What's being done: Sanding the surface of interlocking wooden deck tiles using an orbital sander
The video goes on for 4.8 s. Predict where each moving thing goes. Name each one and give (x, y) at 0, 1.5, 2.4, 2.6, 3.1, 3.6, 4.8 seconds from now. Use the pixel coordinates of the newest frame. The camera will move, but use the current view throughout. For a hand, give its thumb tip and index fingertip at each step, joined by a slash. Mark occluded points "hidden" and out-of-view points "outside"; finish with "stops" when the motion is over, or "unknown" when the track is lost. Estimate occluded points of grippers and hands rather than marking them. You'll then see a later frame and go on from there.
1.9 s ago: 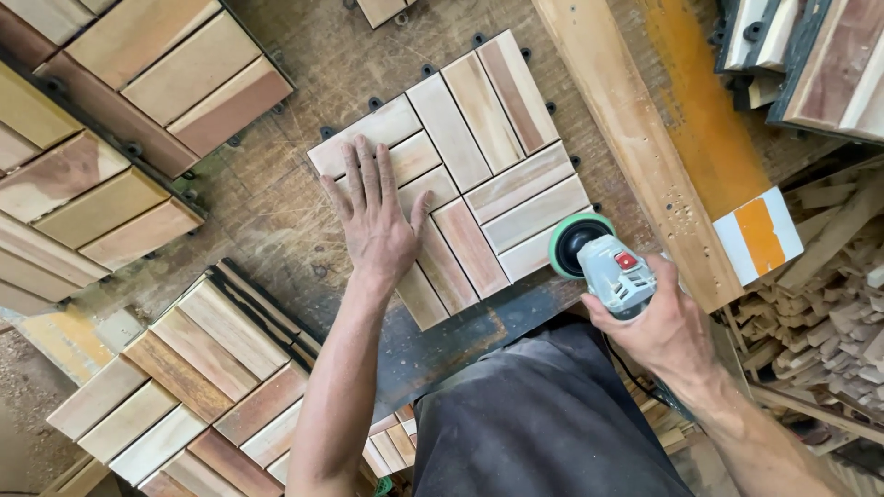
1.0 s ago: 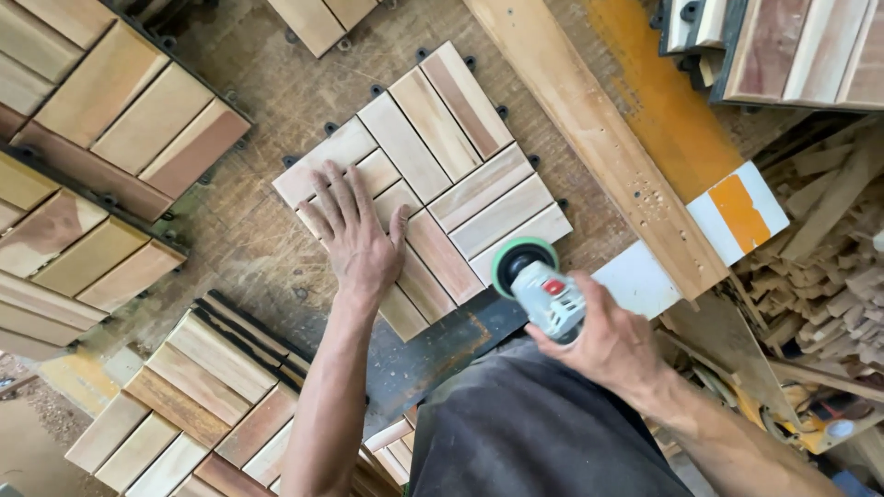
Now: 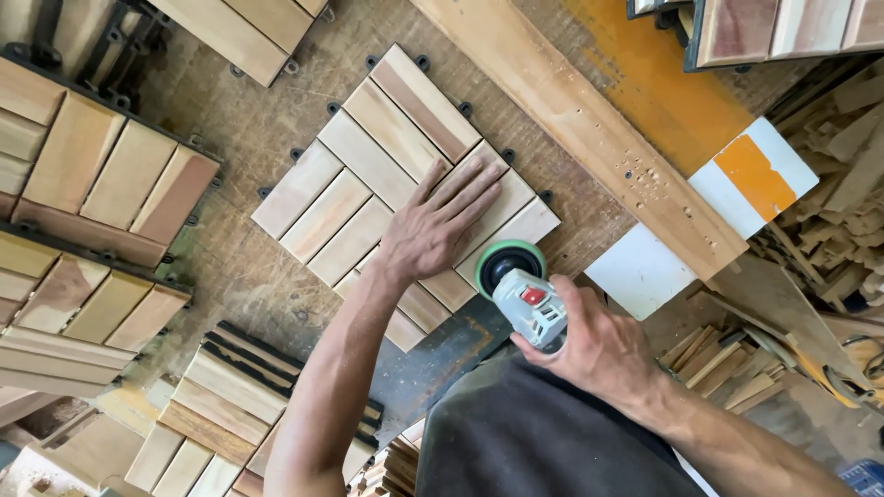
orbital sander with green pad: (529, 304) (543, 266) (532, 272) (529, 266) (568, 235) (478, 278) (476, 185)
left hand: (482, 223)/(504, 185) (433, 200)/(429, 161) (429, 202)/(432, 159) (428, 202)/(433, 159) (437, 203)/(431, 161) (395, 227)/(364, 190) (378, 233)/(331, 209)
right hand: (524, 344)/(553, 285) (534, 307)/(567, 253) (527, 315)/(558, 256) (522, 311)/(559, 254) (545, 281)/(605, 212) (472, 321)/(504, 257) (456, 234)/(511, 161)

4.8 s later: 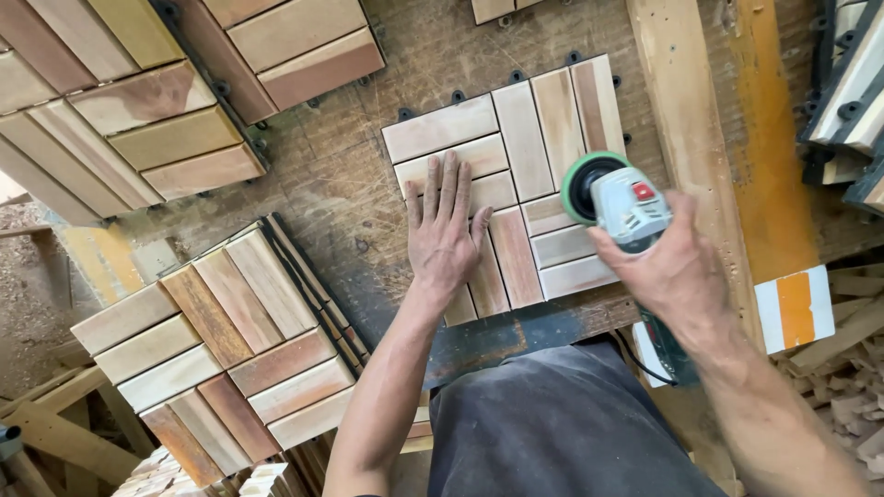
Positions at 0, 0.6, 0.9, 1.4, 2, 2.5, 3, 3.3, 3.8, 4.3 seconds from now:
orbital sander with green pad: (628, 207) (669, 163) (606, 165) (628, 103) (562, 162) (558, 107) (562, 178) (583, 171) (590, 105) (616, 158)
left hand: (490, 206)/(465, 163) (504, 213)/(465, 164) (502, 210)/(464, 163) (501, 208)/(460, 160) (488, 210)/(440, 163) (472, 204)/(451, 163) stops
right hand: (593, 239)/(664, 202) (631, 186)/(711, 159) (566, 192)/(637, 154) (599, 131)/(647, 57) (548, 202)/(572, 116) (540, 135)/(569, 62) (549, 213)/(572, 137) (567, 209)/(595, 127) (568, 133)/(605, 49) (597, 191)/(633, 110)

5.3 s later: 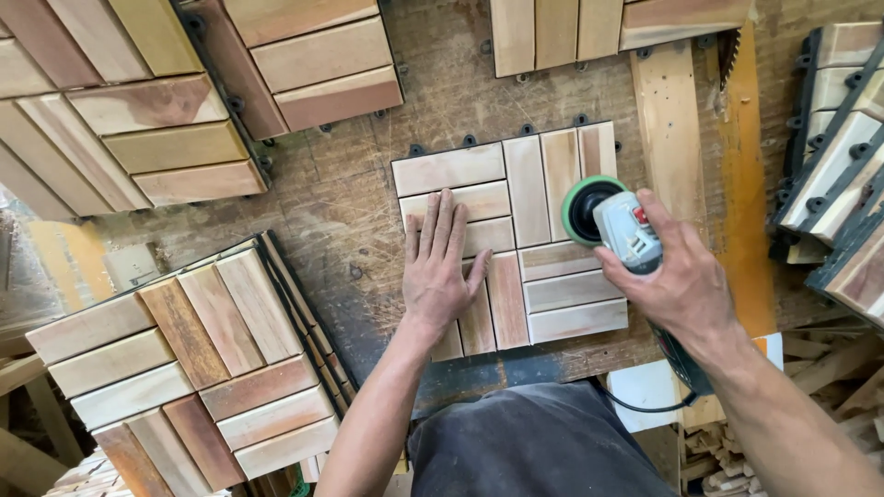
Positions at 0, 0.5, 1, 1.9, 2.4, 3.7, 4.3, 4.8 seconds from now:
orbital sander with green pad: (626, 231) (557, 157) (470, 166) (422, 221) (482, 215) (491, 247) (440, 317) (462, 357)
left hand: (492, 249)/(462, 205) (477, 245)/(425, 209) (463, 268)/(400, 236) (439, 286)/(387, 257) (446, 285)/(392, 253) (443, 165)/(442, 150) (449, 166)/(452, 153) (446, 165)/(451, 172)
right hand: (604, 262)/(646, 189) (534, 186)/(571, 109) (451, 199)/(476, 119) (413, 251)/(417, 178) (468, 248)/(485, 175) (481, 283)/(493, 209) (442, 356)/(429, 288) (464, 391)/(451, 329)

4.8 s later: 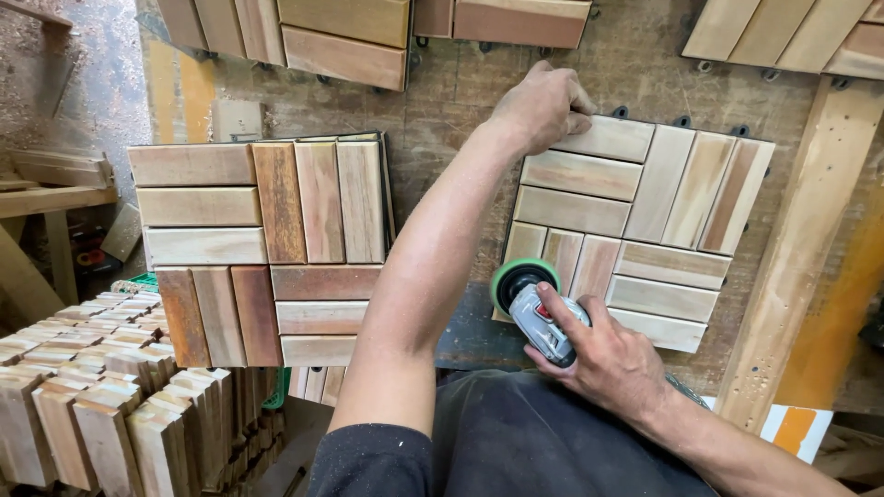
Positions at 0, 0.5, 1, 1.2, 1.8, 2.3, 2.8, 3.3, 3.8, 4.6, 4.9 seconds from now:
orbital sander with green pad: (543, 320) (550, 310) (613, 247) (586, 280) (591, 340) (657, 251) (623, 304) (607, 350) (720, 279) (756, 290) (703, 306)
left hand: (589, 127)/(589, 135) (589, 125)/(588, 127) (588, 123)/(590, 120) (588, 121)/(592, 118) (591, 123)/(591, 121) (587, 120)/(589, 122) (587, 118)/(591, 120) (586, 119)/(588, 117) (600, 146)/(597, 100) (603, 336)/(611, 271) (602, 255)/(604, 202)
right hand: (529, 354)/(544, 289) (534, 348)/(553, 279) (587, 283)/(632, 210) (562, 318)/(599, 245) (576, 379)/(598, 311) (628, 289)/(676, 217) (599, 342)/(643, 272) (586, 388)/(620, 322) (682, 310)/(750, 248) (715, 305)/(793, 262) (673, 326)/(741, 276)

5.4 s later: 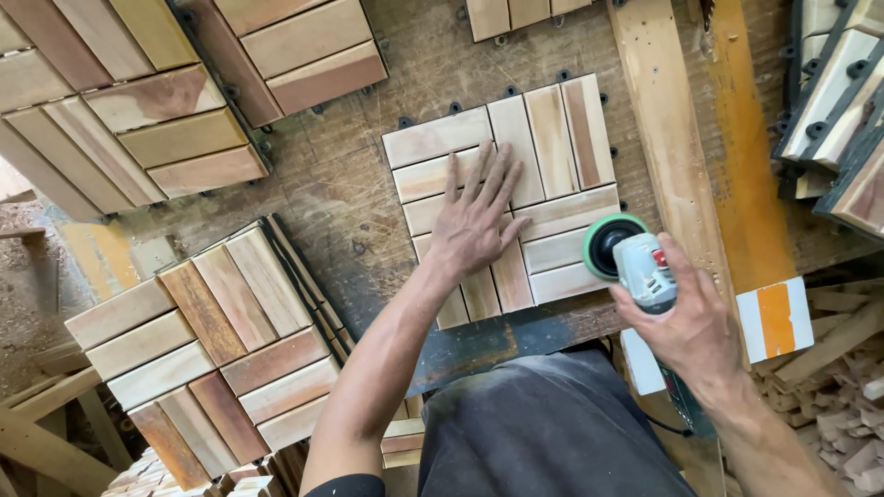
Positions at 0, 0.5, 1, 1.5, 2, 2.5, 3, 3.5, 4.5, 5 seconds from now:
orbital sander with green pad: (644, 271) (588, 271) (498, 309) (556, 331) (647, 287) (652, 212) (632, 138) (599, 82) (553, 175) (548, 96)
left hand: (534, 220)/(523, 159) (550, 178)/(558, 125) (543, 173)/(554, 123) (543, 175)/(554, 124) (542, 202)/(539, 152) (548, 294)/(536, 229) (550, 212)/(524, 150) (598, 282)/(582, 207) (536, 308)/(546, 304) (546, 276)/(531, 227)
right hand: (617, 305)/(668, 235) (563, 306)/(605, 240) (485, 343)/(495, 278) (540, 369)/(559, 304) (620, 320)/(670, 253) (621, 240)/(674, 174) (603, 163)/(653, 98) (568, 112)/(615, 38) (541, 212)/(558, 137) (526, 129)/(558, 54)

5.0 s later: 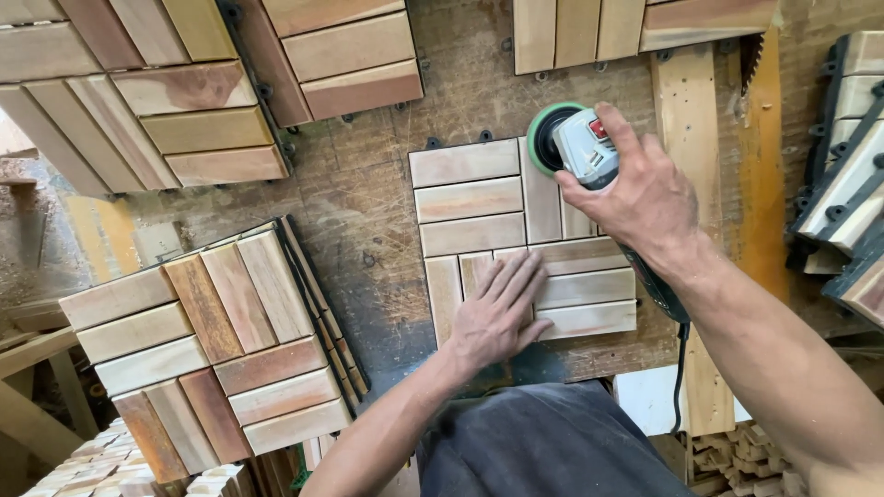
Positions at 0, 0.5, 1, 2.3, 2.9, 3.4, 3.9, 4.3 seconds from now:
orbital sander with green pad: (586, 149) (624, 150) (575, 238) (616, 164) (614, 210) (582, 254) (571, 160) (596, 155)
left hand: (555, 320)/(548, 271) (518, 213)/(490, 164) (489, 200)/(483, 163) (495, 196)/(488, 160) (496, 196)/(489, 160) (494, 198)/(486, 161) (490, 195)/(476, 157) (492, 196)/(477, 158)
right hand: (559, 178)/(603, 110) (601, 167)/(648, 103) (560, 269)/(589, 202) (598, 197)/(618, 121) (596, 237)/(612, 169) (561, 280)/(584, 219) (545, 182)/(580, 118) (566, 180)/(608, 111)

